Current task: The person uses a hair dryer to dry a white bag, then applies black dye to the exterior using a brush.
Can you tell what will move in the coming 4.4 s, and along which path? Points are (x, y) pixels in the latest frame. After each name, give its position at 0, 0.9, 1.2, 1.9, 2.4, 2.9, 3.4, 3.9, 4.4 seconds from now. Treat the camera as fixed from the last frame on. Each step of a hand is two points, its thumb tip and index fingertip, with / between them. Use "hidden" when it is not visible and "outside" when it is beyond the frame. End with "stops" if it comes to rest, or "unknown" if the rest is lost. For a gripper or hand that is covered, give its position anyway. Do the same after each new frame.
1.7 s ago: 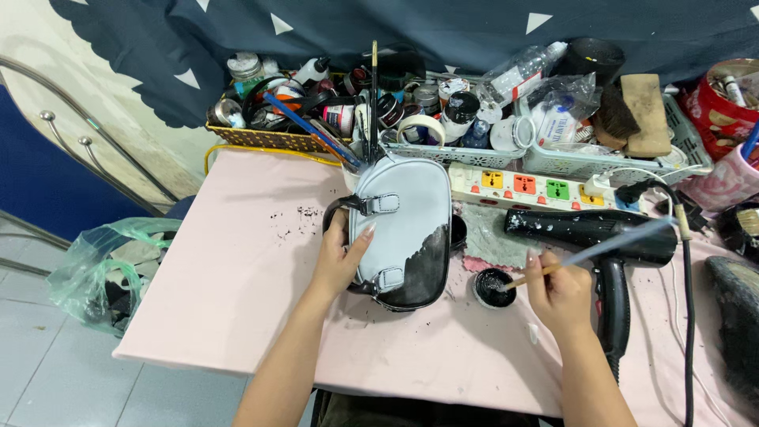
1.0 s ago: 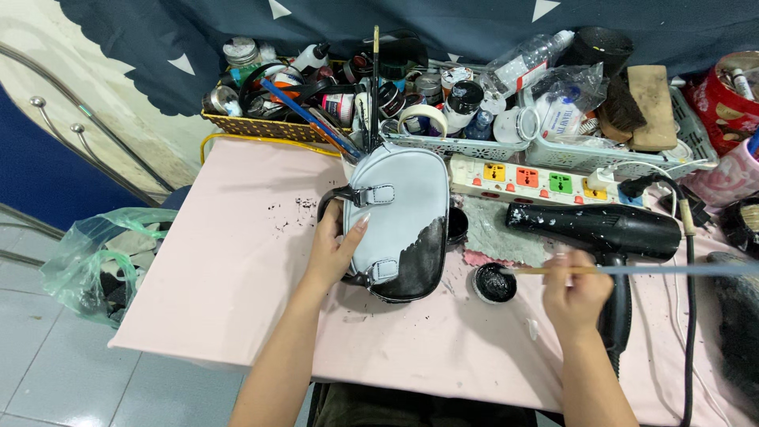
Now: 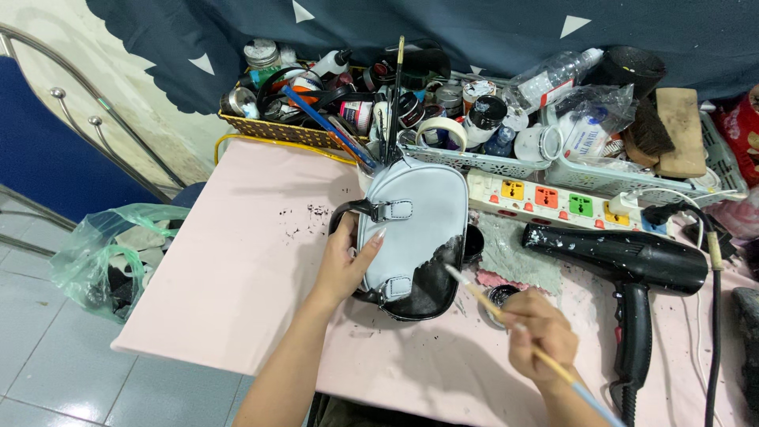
long wooden paintbrush with light blue end: (533, 348) (503, 348) (506, 350) (520, 347) (524, 349) (528, 347) (539, 338) (545, 341) (528, 351)
right hand: (516, 319)/(517, 325) (479, 317)/(486, 323) (481, 316)/(491, 330) (502, 313)/(508, 324) (506, 312)/(511, 325) (504, 304)/(511, 319) (514, 295)/(521, 311) (524, 299)/(529, 313) (507, 313)/(511, 325)

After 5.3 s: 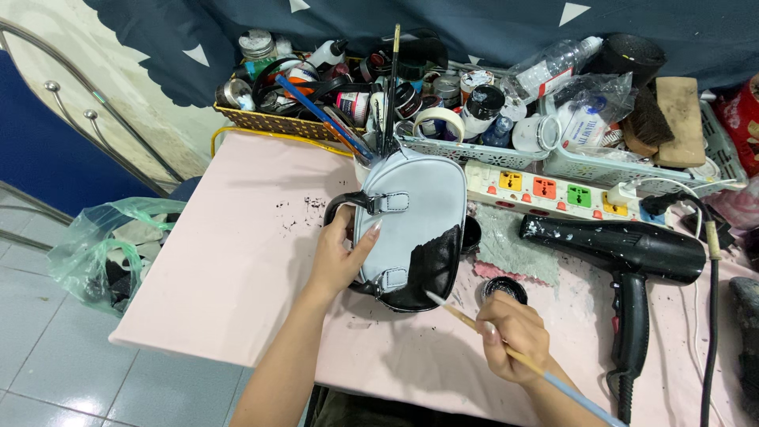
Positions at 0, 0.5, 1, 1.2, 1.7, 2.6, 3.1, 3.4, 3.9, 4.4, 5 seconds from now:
long wooden paintbrush with light blue end: (519, 357) (513, 363) (501, 361) (495, 351) (520, 357) (541, 351) (517, 363) (519, 356) (492, 363) (529, 350) (548, 351)
right hand: (484, 315)/(498, 335) (471, 319)/(482, 333) (466, 324)/(473, 335) (474, 320)/(478, 330) (487, 324)/(487, 332) (502, 307)/(505, 326) (476, 325)/(479, 343) (491, 312)/(490, 336) (463, 328)/(466, 336) (496, 309)/(494, 327) (487, 311)/(496, 335)

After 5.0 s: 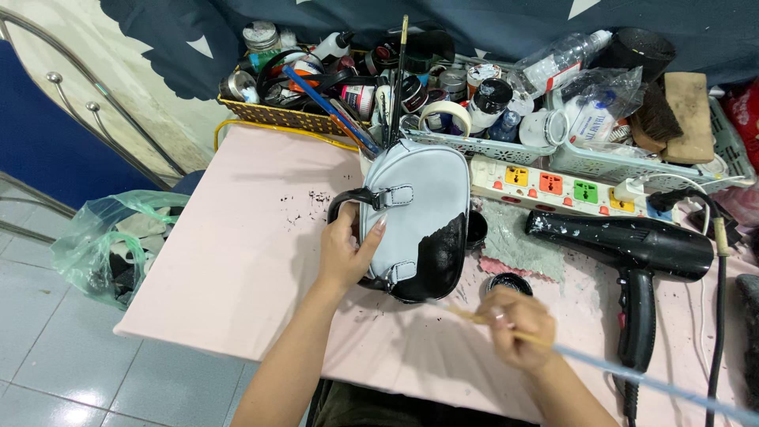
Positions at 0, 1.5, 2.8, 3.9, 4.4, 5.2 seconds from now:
long wooden paintbrush with light blue end: (554, 348) (563, 317) (572, 330) (560, 318) (587, 336) (567, 361)
right hand: (493, 307)/(501, 331) (533, 283)/(544, 287) (536, 285)/(547, 292) (524, 275)/(536, 282) (541, 283)/(547, 295) (519, 316)/(527, 330)

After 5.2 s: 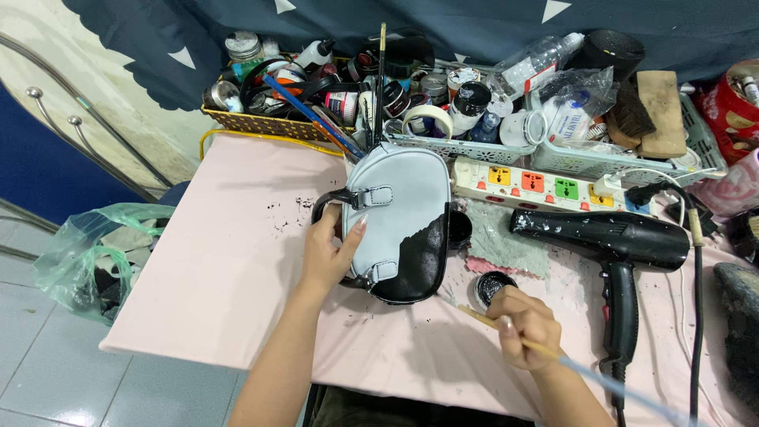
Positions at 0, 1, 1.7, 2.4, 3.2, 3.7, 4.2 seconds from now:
long wooden paintbrush with light blue end: (550, 353) (553, 337) (521, 359) (538, 354) (539, 358) (459, 362) (459, 364)
right hand: (503, 312)/(512, 326) (500, 297)/(503, 311) (476, 326)/(491, 338) (485, 311)/(502, 331) (492, 319)/(503, 335) (413, 330)/(446, 343) (425, 317)/(448, 342)

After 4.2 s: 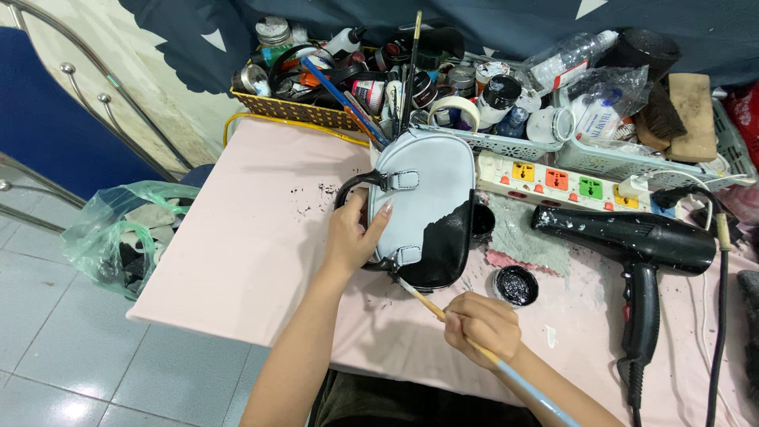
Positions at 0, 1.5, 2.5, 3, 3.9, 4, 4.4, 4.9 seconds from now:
long wooden paintbrush with light blue end: (484, 351) (613, 329) (607, 298) (591, 296) (569, 296) (571, 297) (557, 291) (552, 297)
right hand: (451, 304)/(473, 329) (600, 299)/(605, 305) (555, 252)/(571, 266) (561, 260)/(570, 263) (534, 257)/(545, 269) (542, 261)/(554, 269) (532, 261)/(540, 265) (529, 266)/(541, 271)

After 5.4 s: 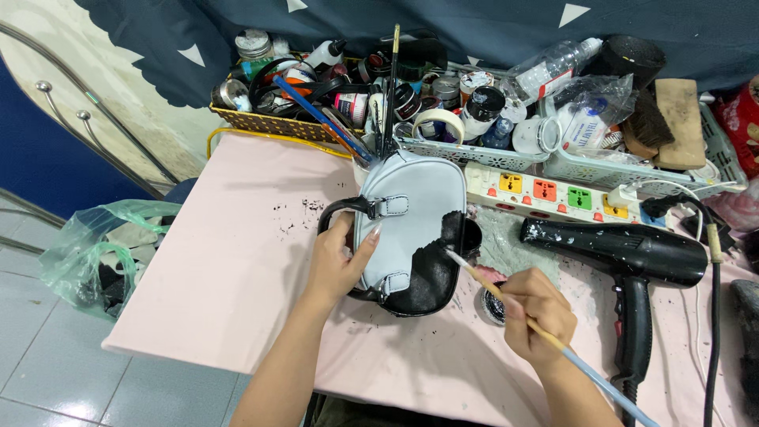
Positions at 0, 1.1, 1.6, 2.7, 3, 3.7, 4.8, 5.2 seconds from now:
long wooden paintbrush with light blue end: (542, 332) (533, 332) (555, 324) (526, 322) (530, 327) (633, 315) (502, 342) (497, 342)
left hand: (377, 234)/(366, 212) (377, 233)/(366, 214) (376, 233)/(365, 212) (375, 233)/(365, 211) (375, 233)/(365, 211) (387, 216)/(377, 198) (383, 222)/(373, 205) (384, 223)/(373, 205)
right hand: (505, 289)/(518, 301) (489, 288)/(507, 308) (497, 278)/(511, 291) (498, 289)/(507, 293) (503, 294)/(511, 298) (625, 288)/(612, 286) (478, 320)/(490, 324) (475, 323)/(486, 327)

